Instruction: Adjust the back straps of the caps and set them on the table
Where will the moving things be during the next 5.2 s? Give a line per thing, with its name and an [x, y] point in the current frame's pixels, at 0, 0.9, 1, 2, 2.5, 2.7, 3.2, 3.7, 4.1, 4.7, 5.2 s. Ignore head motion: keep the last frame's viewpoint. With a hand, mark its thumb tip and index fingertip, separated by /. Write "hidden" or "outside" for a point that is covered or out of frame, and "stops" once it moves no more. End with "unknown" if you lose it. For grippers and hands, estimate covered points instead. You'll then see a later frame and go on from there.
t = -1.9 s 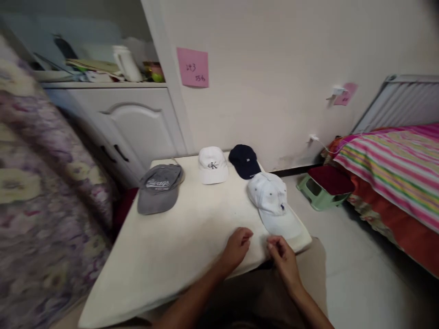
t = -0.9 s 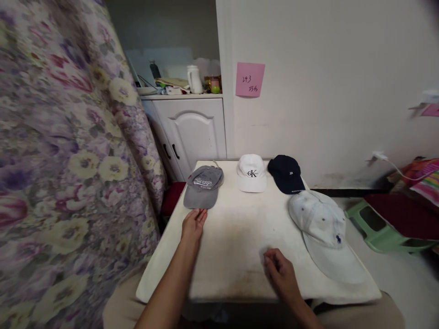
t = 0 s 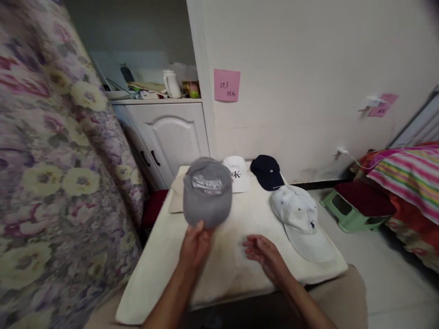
gray baseball cap with white lettering: [207, 191] [262, 273] [263, 273] [257, 282] [253, 289] [256, 282] [268, 315] outside outside outside [273, 327]
right hand: [258, 240]/[249, 239] [292, 269]/[277, 251] [295, 267]/[279, 250] [296, 280]/[277, 262] [297, 269]/[278, 256] [297, 255]/[285, 243] [311, 285]/[299, 283] [304, 297]/[293, 289] [295, 284]/[289, 283] [267, 275]/[272, 275] [274, 264]/[279, 266]

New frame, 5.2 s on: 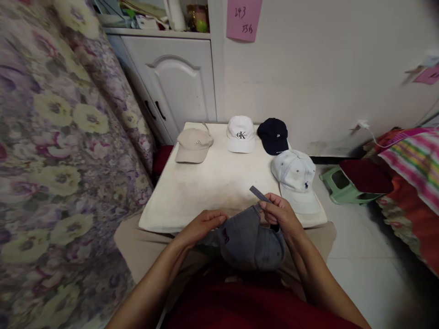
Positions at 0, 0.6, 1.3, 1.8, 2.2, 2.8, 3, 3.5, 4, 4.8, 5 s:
gray baseball cap with white lettering: [250, 241] [257, 242] [263, 239] [258, 202] [246, 225] [245, 229] stops
left hand: [229, 218]/[232, 226] [238, 221]/[241, 220] [258, 186]/[253, 194] [238, 152]/[234, 160] [239, 207]/[236, 216] [243, 217]/[239, 227] [243, 217]/[239, 228] [246, 219]/[240, 230] [247, 221]/[244, 231] [247, 220]/[242, 230] [248, 222]/[240, 232]
right hand: [259, 203]/[264, 206] [263, 200]/[266, 203] [280, 173]/[273, 185] [306, 136]/[291, 145] [262, 199]/[260, 209] [254, 212]/[255, 219] [252, 212]/[254, 220] [251, 218]/[254, 225] [251, 221]/[251, 227] [250, 223]/[254, 229] [251, 224]/[252, 231]

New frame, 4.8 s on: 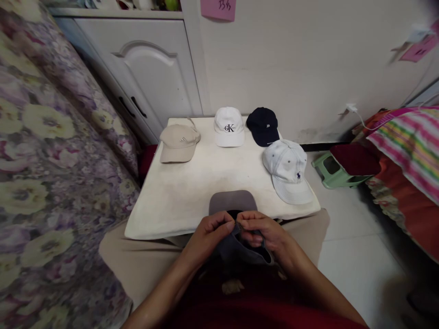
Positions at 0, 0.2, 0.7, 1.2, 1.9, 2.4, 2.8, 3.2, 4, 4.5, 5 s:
left hand: [236, 223]/[232, 233] [238, 224]/[231, 235] [238, 226]/[231, 235] [237, 225]/[230, 234] [237, 225]/[234, 228] [232, 222]/[230, 220] [232, 220]/[232, 222] [238, 228]/[239, 222] [228, 226]/[228, 218] [223, 223]/[223, 215] [227, 225]/[229, 217]
right hand: [240, 225]/[245, 230] [241, 226]/[244, 232] [242, 225]/[241, 225] [245, 227]/[243, 224] [244, 228]/[244, 226] [244, 218]/[245, 216] [237, 223]/[244, 220] [238, 220]/[246, 218] [239, 209]/[238, 222] [229, 214]/[230, 228] [231, 219]/[234, 232]

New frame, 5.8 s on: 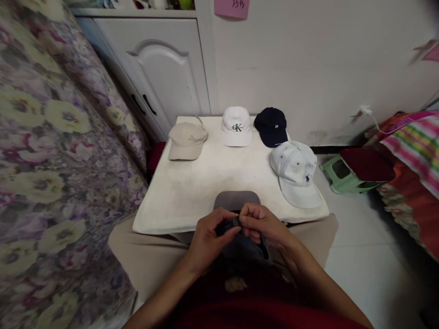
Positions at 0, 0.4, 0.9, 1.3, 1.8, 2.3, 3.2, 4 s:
left hand: [238, 227]/[239, 220] [240, 227]/[241, 222] [240, 229]/[241, 223] [241, 228]/[241, 223] [241, 229]/[241, 221] [239, 228]/[236, 221] [238, 224]/[234, 233] [239, 227]/[235, 235]
right hand: [240, 219]/[245, 222] [242, 216]/[244, 216] [242, 220]/[245, 227] [244, 220]/[246, 227] [242, 220]/[246, 226] [242, 227]/[240, 219] [240, 233]/[238, 224] [240, 232]/[237, 222]

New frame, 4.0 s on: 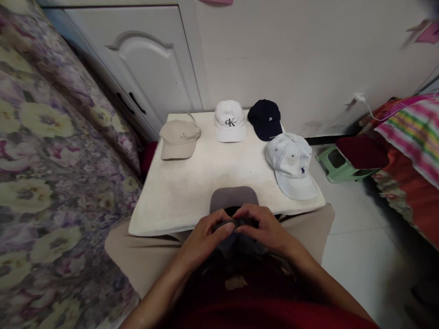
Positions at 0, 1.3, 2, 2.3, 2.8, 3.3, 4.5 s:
left hand: [234, 224]/[231, 232] [227, 220]/[218, 225] [229, 212]/[217, 211] [228, 213]/[218, 212] [226, 214]/[222, 213] [231, 221]/[226, 220] [232, 213]/[226, 217]
right hand: [236, 229]/[232, 220] [248, 212]/[244, 210] [265, 218]/[257, 211] [262, 210]/[248, 197] [263, 210]/[256, 203] [262, 205]/[254, 197] [239, 225]/[237, 216]

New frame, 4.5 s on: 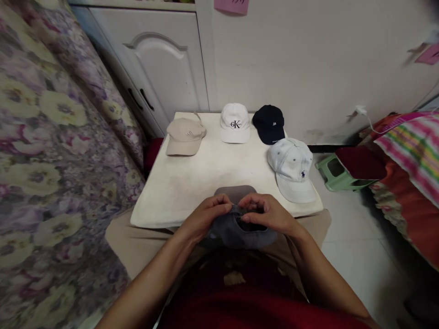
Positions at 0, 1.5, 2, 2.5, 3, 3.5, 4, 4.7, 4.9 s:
left hand: [235, 207]/[229, 211] [233, 215]/[235, 215] [231, 217]/[226, 219] [227, 220]/[228, 217] [231, 218]/[234, 219] [232, 217]/[231, 217] [234, 217]/[233, 217] [237, 217]/[236, 217] [238, 217]/[237, 217]
right hand: [241, 219]/[239, 211] [237, 208]/[235, 205] [235, 211]/[234, 207] [234, 214]/[229, 210] [231, 207]/[227, 203] [234, 210]/[240, 212] [237, 211]/[242, 211] [240, 211]/[247, 214] [239, 211]/[247, 216]

